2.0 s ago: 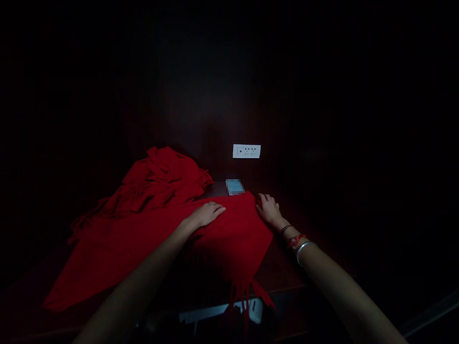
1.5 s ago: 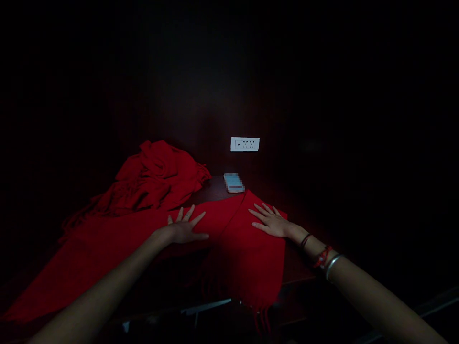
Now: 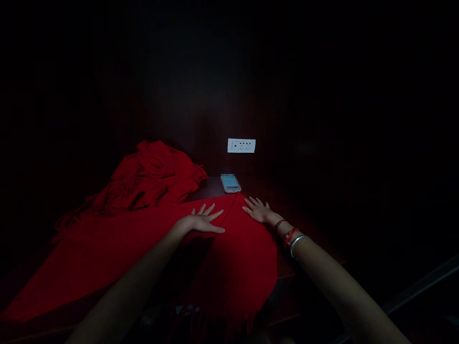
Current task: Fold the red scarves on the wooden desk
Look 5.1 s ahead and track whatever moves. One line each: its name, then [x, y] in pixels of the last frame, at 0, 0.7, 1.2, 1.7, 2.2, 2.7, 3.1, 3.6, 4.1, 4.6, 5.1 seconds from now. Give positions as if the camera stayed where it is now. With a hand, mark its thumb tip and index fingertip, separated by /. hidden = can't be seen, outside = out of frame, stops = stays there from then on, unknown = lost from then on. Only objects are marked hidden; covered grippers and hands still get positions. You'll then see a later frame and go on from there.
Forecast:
red fringed scarf: [222, 237] [215, 233] [211, 220] [218, 224] [220, 232] [215, 230] [210, 235] [210, 241] [211, 234] [213, 236] [212, 239]
left hand: [225, 232]/[221, 212] [78, 237]/[69, 232] [81, 174]/[56, 153] [103, 203]/[95, 193] [223, 222]/[217, 221] [215, 220]/[208, 224] [205, 228]/[201, 227] [225, 226]/[223, 213] [219, 220]/[220, 206] [216, 220]/[219, 209] [217, 222]/[216, 210]

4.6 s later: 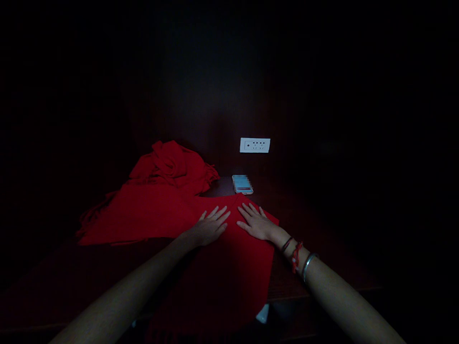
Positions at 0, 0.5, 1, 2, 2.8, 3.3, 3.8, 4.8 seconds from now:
red fringed scarf: [222, 241] [222, 243] [222, 243] [223, 244] [219, 242] [219, 234] [216, 238] [242, 230]
left hand: [226, 224]/[230, 212] [227, 226]/[227, 213] [225, 225]/[227, 214] [226, 225]/[228, 213] [221, 220]/[221, 210] [132, 205]/[114, 191] unknown

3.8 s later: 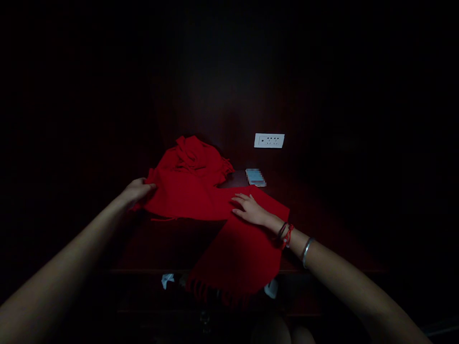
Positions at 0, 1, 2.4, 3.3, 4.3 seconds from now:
red fringed scarf: [233, 222] [256, 216] [259, 229] [253, 227] [251, 225]
right hand: [232, 210]/[230, 199] [291, 190]/[290, 180] [330, 213]/[341, 196] [266, 203]/[268, 194] [302, 212]/[295, 205]

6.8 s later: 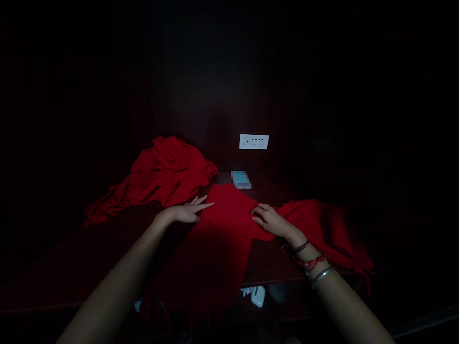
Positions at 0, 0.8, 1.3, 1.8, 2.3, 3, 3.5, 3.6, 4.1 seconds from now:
left hand: [199, 221]/[212, 204] [223, 221]/[223, 204] unknown
right hand: [253, 218]/[250, 216] [307, 220]/[297, 206] [301, 222]/[293, 206] [323, 226]/[306, 218] [268, 212]/[267, 200] [271, 239]/[262, 232] [276, 233]/[272, 231] [276, 230]/[272, 230] [289, 246]/[281, 246]

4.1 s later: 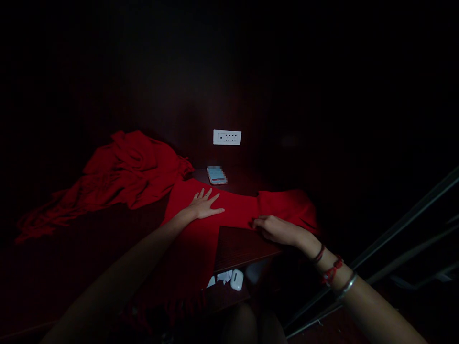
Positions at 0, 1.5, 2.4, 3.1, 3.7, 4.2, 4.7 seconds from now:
left hand: [224, 211]/[219, 194] [193, 208]/[183, 197] [193, 213]/[201, 212] [200, 212]/[199, 212] [199, 214]/[201, 217] [202, 214]/[203, 201] [193, 203]/[184, 194]

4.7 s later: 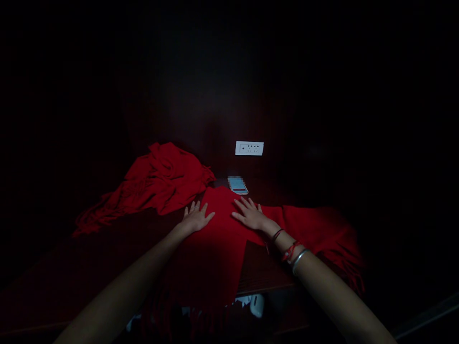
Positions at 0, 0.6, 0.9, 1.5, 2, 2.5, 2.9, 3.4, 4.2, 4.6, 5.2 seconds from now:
red fringed scarf: [229, 234] [229, 235] [231, 231] [230, 234] [226, 232] [228, 233] [229, 233] [229, 231] [295, 250] [289, 252] [249, 236]
left hand: [215, 213]/[206, 203] [223, 221]/[221, 208] [220, 221]/[217, 207] [216, 214]/[212, 202] [213, 213]/[209, 205] [216, 214]/[208, 205] unknown
right hand: [233, 214]/[236, 201] [247, 224]/[248, 208] [300, 229]/[307, 213] [247, 216]/[249, 205] [234, 216]/[237, 206] [238, 205]/[241, 199] [235, 202]/[236, 197] [231, 193]/[229, 191] [335, 203]/[334, 203] [325, 216]/[323, 217] [282, 201]/[281, 200]

